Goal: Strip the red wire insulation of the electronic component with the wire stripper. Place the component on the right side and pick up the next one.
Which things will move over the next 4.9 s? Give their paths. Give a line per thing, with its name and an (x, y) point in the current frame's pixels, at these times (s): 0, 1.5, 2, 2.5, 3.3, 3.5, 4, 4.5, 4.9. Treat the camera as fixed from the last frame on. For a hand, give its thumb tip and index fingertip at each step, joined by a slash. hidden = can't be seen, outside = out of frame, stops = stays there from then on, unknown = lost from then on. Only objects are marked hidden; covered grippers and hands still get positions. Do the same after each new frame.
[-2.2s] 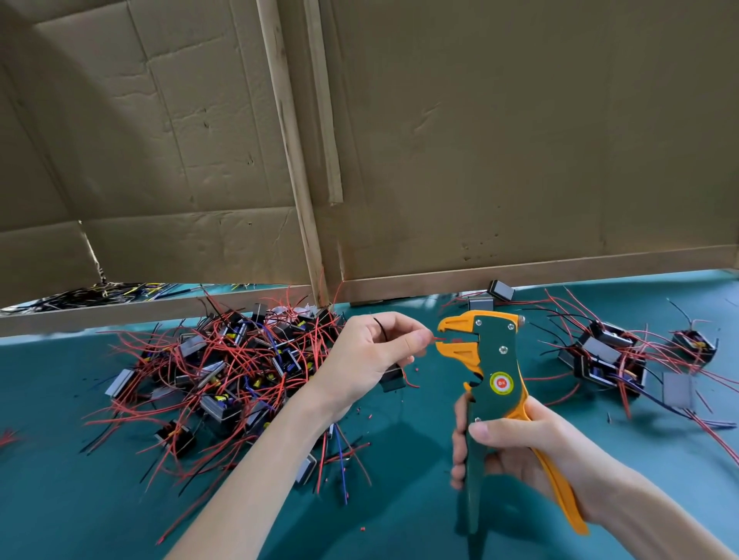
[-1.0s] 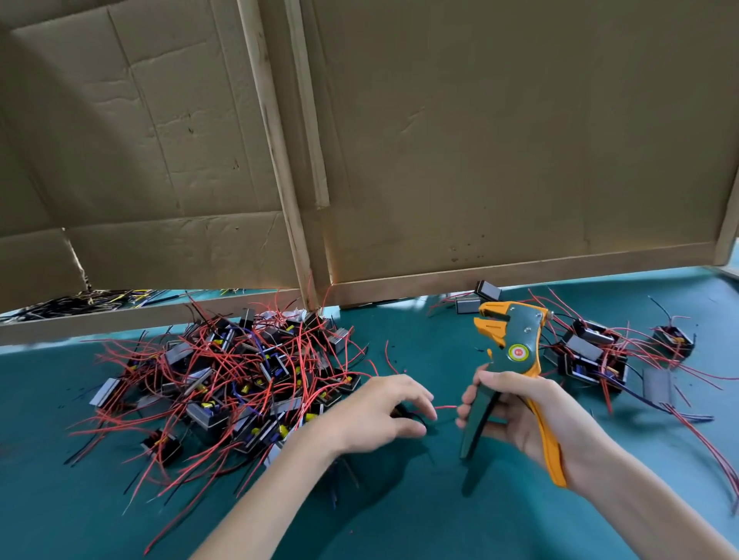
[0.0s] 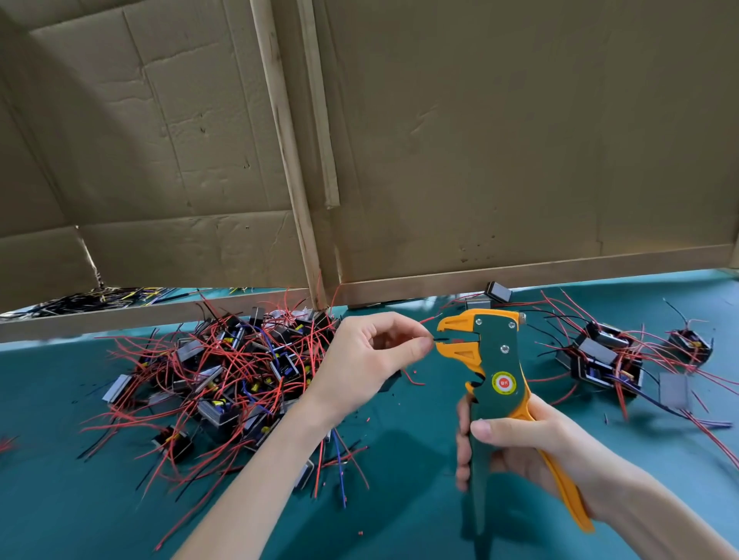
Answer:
green and orange wire stripper: (501, 376) hidden (523, 365) (509, 358) (532, 359) stops
black and gray wired component: (390, 379) (593, 297) (652, 381) stops
black and gray wired component: hidden (322, 423) (331, 420) (340, 417) (411, 422) (412, 422) (412, 420) stops
left hand: (430, 344)/(433, 345) (575, 273)/(558, 219) (419, 359)/(451, 364) (328, 422)/(346, 398) (432, 406)/(424, 396) (432, 404)/(425, 397) (431, 399)/(437, 391) (429, 390)/(437, 389) (427, 387)/(432, 386)

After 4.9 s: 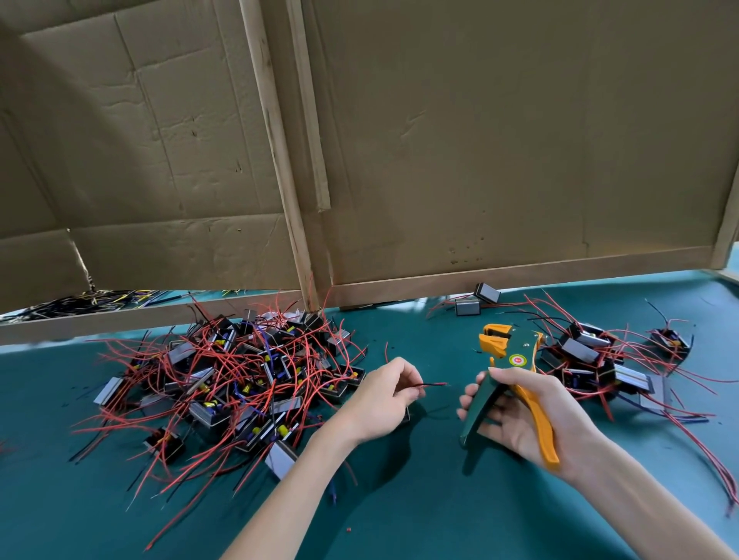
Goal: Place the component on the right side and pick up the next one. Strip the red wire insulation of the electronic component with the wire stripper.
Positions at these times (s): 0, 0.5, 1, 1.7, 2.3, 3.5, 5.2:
green and orange wire stripper: (513, 361) (494, 361) (492, 370) (491, 374) (495, 367) (490, 371) (501, 369)
black and gray wired component: (402, 415) (388, 370) (387, 370) (386, 380) (384, 384) (383, 382) (577, 365)
left hand: (416, 387)/(421, 386) (419, 331)/(422, 329) (423, 328)/(426, 335) (425, 344)/(424, 347) (424, 347)/(409, 342) (425, 335)/(425, 341) (418, 334)/(439, 334)
right hand: (484, 377)/(475, 383) (464, 415)/(451, 410) (452, 423)/(443, 417) (454, 432)/(446, 424) (434, 422)/(473, 441) (453, 435)/(447, 426) (428, 365)/(418, 369)

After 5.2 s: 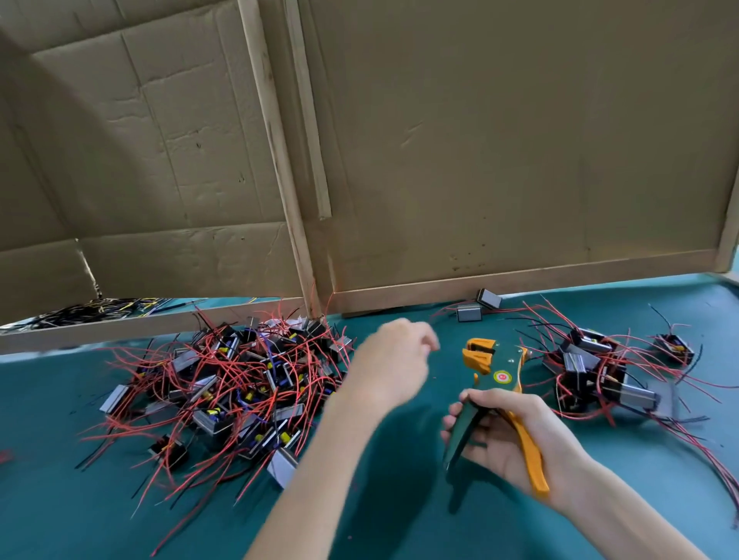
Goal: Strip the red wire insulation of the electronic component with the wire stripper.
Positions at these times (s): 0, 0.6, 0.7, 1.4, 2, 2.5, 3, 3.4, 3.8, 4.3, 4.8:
black and gray wired component: hidden (369, 384) (395, 380) (397, 425) (399, 378) (401, 382) (396, 380) (402, 382) (399, 379) (394, 369) (389, 384)
left hand: (418, 342)/(439, 341) (385, 370)/(386, 375) (399, 367)/(406, 365) (386, 388)/(386, 397) (400, 341)/(405, 338) (417, 323)/(414, 326) (411, 324)/(412, 324) (406, 323)/(407, 334) (405, 320)/(407, 333) (423, 322)/(429, 318) (427, 334)/(430, 343)
right hand: (428, 372)/(418, 376) (467, 404)/(457, 405) (467, 402)/(457, 402) (471, 399)/(458, 399) (472, 397)/(458, 395) (464, 410)/(450, 405) (461, 416)/(447, 410) (458, 419)/(443, 414) (458, 422)/(443, 414) (458, 422)/(443, 412) (454, 435)/(446, 427)

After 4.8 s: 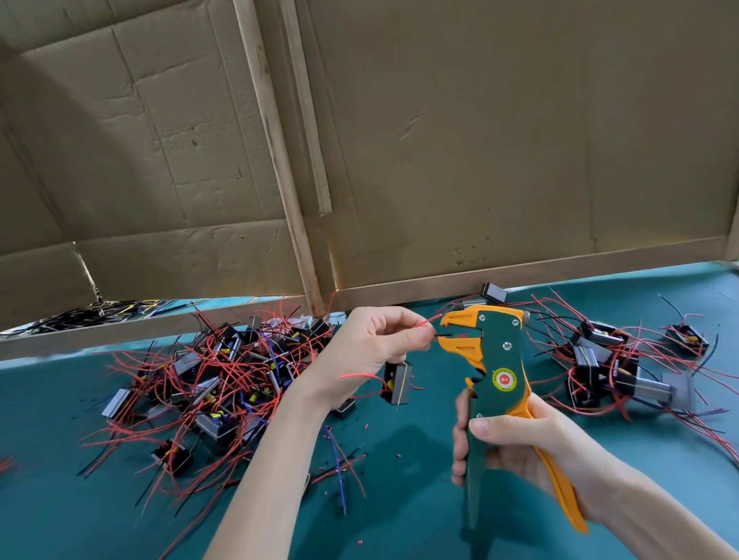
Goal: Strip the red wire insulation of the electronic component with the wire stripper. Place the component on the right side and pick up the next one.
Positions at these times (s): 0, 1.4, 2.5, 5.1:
green and orange wire stripper: (501, 373) (516, 360) (509, 375) (524, 369)
black and gray wired component: (395, 382) (400, 365) (385, 379) (627, 366)
left hand: (433, 330)/(436, 339) (433, 327)/(429, 319) (433, 335)/(439, 334) (434, 341)/(440, 338)
right hand: (464, 434)/(455, 426) (476, 410)/(462, 402) (466, 432)/(462, 427) (487, 388)/(476, 385)

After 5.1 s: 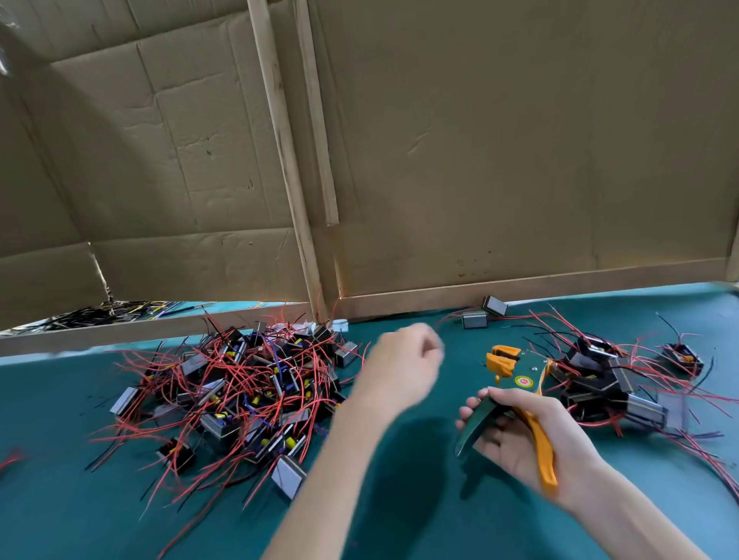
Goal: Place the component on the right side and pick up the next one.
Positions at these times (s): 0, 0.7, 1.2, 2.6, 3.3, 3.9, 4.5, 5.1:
green and orange wire stripper: (520, 382) (521, 384) (531, 383) (525, 364) (503, 381) (499, 387) (499, 397) (531, 363)
black and gray wired component: hidden (416, 424) (432, 438) (406, 358) (398, 378) (388, 385) (375, 394) (407, 370)
left hand: (434, 351)/(440, 349) (406, 366)/(416, 412) (385, 415)/(382, 439) (408, 319)/(426, 318) (421, 335)/(428, 346) (431, 351)/(427, 358) (429, 368)/(431, 367) (391, 333)/(426, 327)
right hand: (483, 400)/(472, 397) (483, 398)/(475, 396) (492, 392)/(485, 390) (481, 404)/(472, 395) (463, 438)/(452, 428) (467, 449)/(454, 440) (462, 457)/(462, 451) (482, 410)/(474, 392)

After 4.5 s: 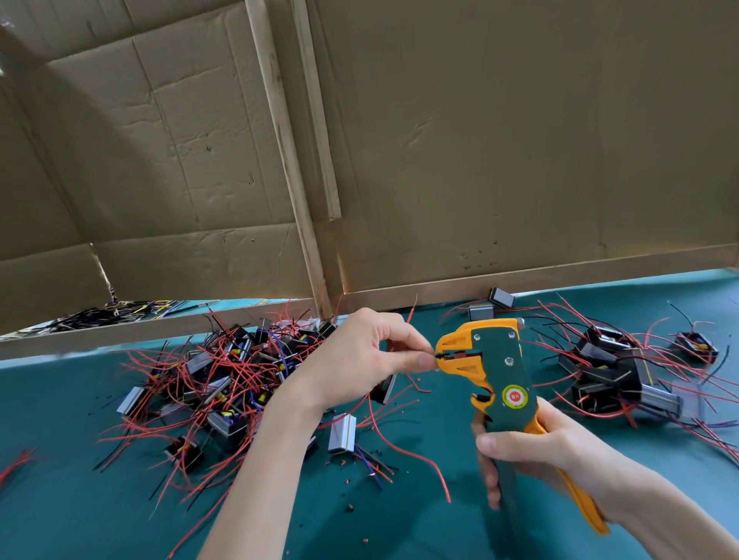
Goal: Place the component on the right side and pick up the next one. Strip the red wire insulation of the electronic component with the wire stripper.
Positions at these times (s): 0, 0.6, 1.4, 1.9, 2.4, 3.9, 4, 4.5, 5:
green and orange wire stripper: (510, 389) (544, 354) (515, 374) (510, 386) (495, 382) (528, 374) stops
black and gray wired component: (383, 388) (415, 363) (403, 376) (387, 383) (393, 379) (630, 334) stops
black and gray wired component: hidden hidden hidden hidden hidden hidden hidden (376, 365) (392, 375)
gray-faced wired component: (342, 435) (342, 435) (342, 435) (342, 435) (342, 435) hidden (348, 422) (306, 446) hidden
left hand: (438, 361)/(439, 360) (398, 326)/(434, 320) (442, 337)/(446, 343) (434, 352)/(437, 358) (421, 344)/(427, 353) (353, 467)/(368, 448) (351, 454)/(360, 443) (371, 355)/(395, 359) (396, 350)/(406, 348)
right hand: (474, 451)/(474, 445) (493, 403)/(485, 385) (484, 436)/(472, 433) (470, 450)/(474, 445) (455, 439)/(447, 432) (494, 394)/(482, 394) (494, 394)/(482, 394) (491, 396)/(478, 397) (489, 398)/(477, 397)

